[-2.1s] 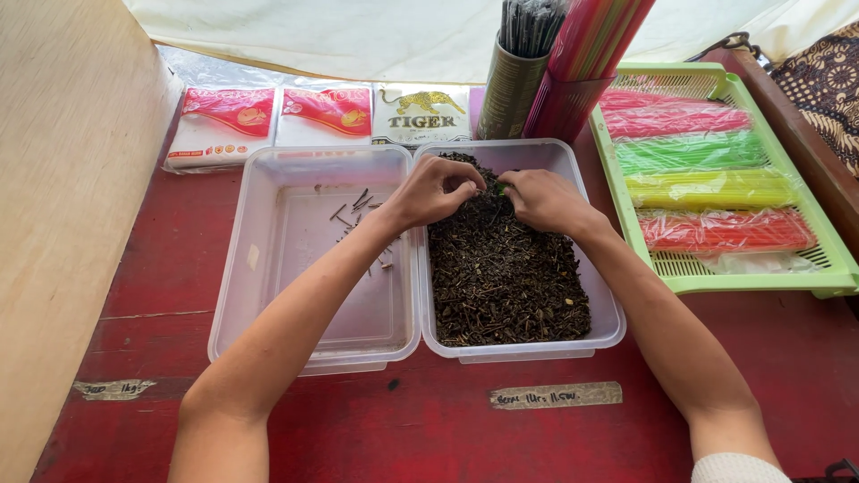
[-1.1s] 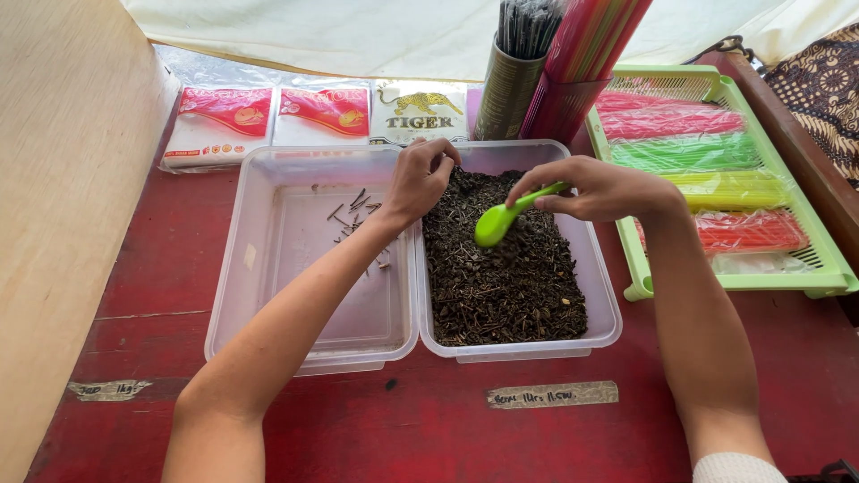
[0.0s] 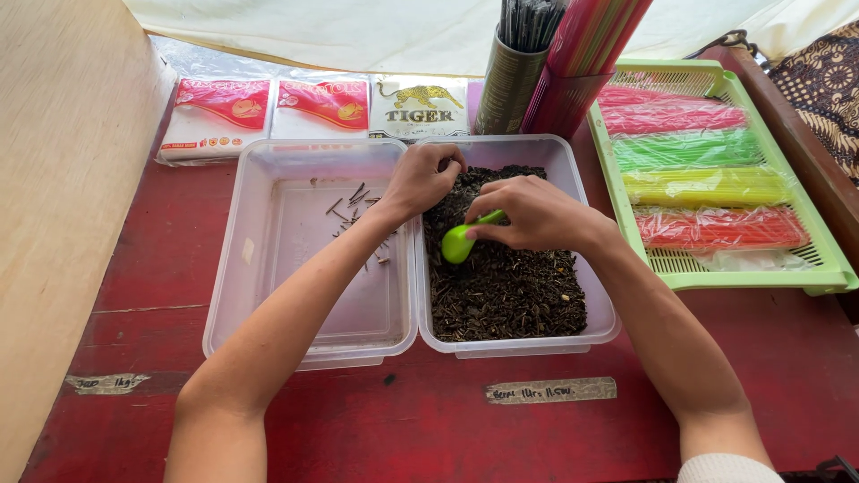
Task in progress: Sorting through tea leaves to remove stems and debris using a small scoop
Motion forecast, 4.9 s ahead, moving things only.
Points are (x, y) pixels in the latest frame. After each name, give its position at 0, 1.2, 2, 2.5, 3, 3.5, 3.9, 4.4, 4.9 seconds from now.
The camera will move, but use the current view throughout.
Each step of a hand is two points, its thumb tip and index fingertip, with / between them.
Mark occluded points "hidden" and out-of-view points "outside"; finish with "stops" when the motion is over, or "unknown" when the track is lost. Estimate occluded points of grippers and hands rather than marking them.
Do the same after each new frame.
green plastic scoop: (466, 237) (561, 275) (531, 283) (545, 237) (505, 227) (485, 200) (495, 193) (504, 192) (516, 199)
right hand: (467, 235)/(470, 228) (575, 282)/(583, 268) (539, 281)/(545, 268) (548, 234)/(559, 229) (504, 228)/(512, 224) (487, 195)/(493, 186) (505, 200)/(503, 181) (526, 197)/(514, 197) (540, 205)/(522, 190)

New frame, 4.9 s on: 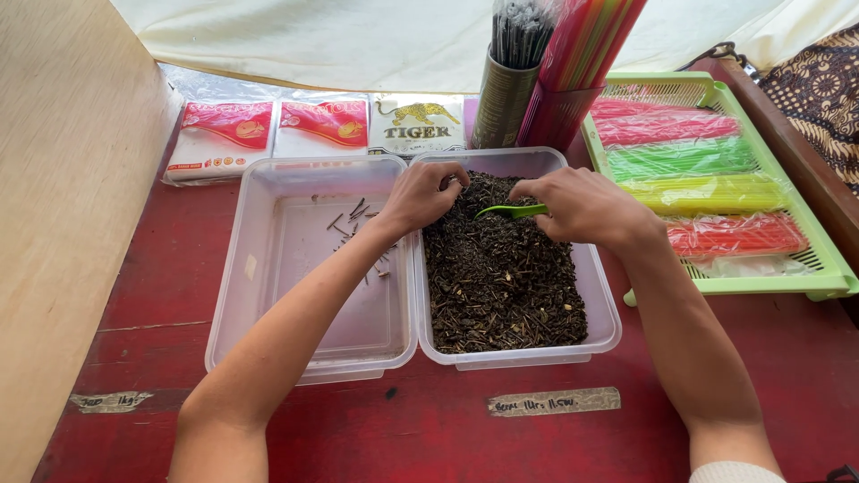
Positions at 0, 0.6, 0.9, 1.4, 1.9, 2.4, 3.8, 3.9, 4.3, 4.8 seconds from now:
green plastic scoop: (511, 211) (513, 240) (504, 242) (492, 217) (490, 212) (497, 207) (529, 181) (528, 172) (559, 168) (522, 166)
right hand: (535, 215)/(517, 201) (523, 237)/(521, 248) (516, 238)/(506, 240) (517, 221)/(495, 216) (516, 216)/(495, 209) (522, 210)/(509, 208) (546, 181)/(539, 173) (546, 169)/(543, 159) (559, 156)/(559, 149) (516, 172)/(516, 165)

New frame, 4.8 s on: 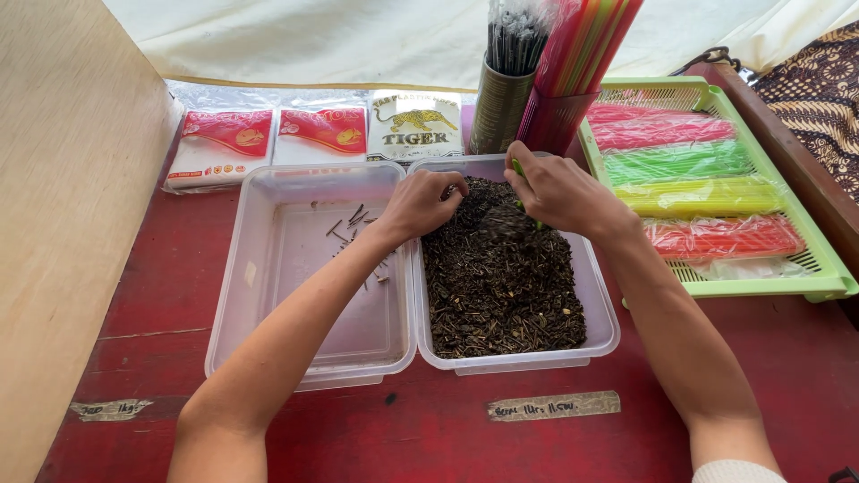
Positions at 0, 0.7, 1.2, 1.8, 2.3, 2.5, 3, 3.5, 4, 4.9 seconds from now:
green plastic scoop: (518, 170) (496, 180) (506, 191) (500, 189) (500, 171) (500, 172) (500, 171) stops
small tea stem: hidden hidden hidden hidden hidden (475, 185) (479, 187) (480, 186) (478, 187) (463, 171)
left hand: (458, 195)/(465, 197) (464, 202)/(469, 199) (463, 206)/(474, 205) (463, 205)/(478, 204) (468, 200)/(479, 190) (466, 195)/(478, 178) (471, 201)/(480, 190) (471, 197)/(477, 191) (472, 198)/(474, 183) (461, 177)/(463, 173)
right hand: (513, 176)/(512, 169) (499, 161)/(499, 154) (523, 151)/(516, 144) (517, 156)/(511, 146) (525, 142)/(522, 136) (528, 141)/(525, 135) (527, 140)/(526, 135) (529, 140)/(528, 135) (530, 140)/(527, 135) (518, 144)/(515, 141)

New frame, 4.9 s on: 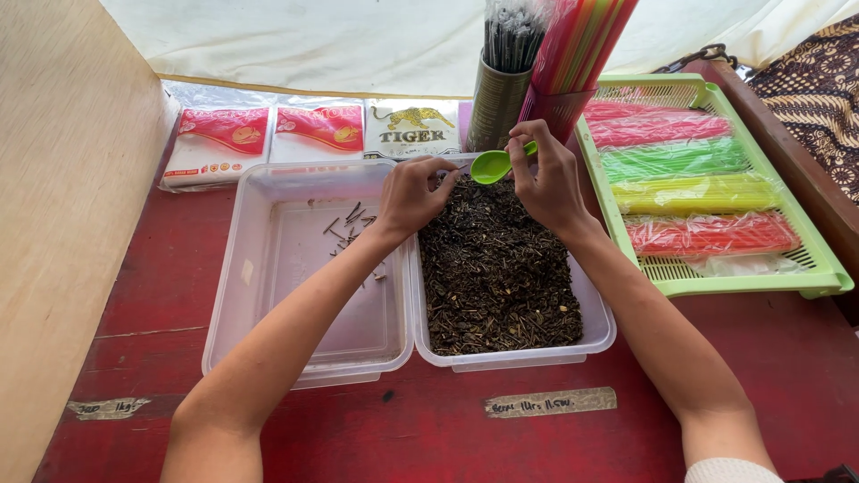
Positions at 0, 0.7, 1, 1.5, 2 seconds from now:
green plastic scoop: (498, 162) (495, 179) stops
small tea stem: (460, 169) (458, 175) (460, 177) (464, 193) (465, 192)

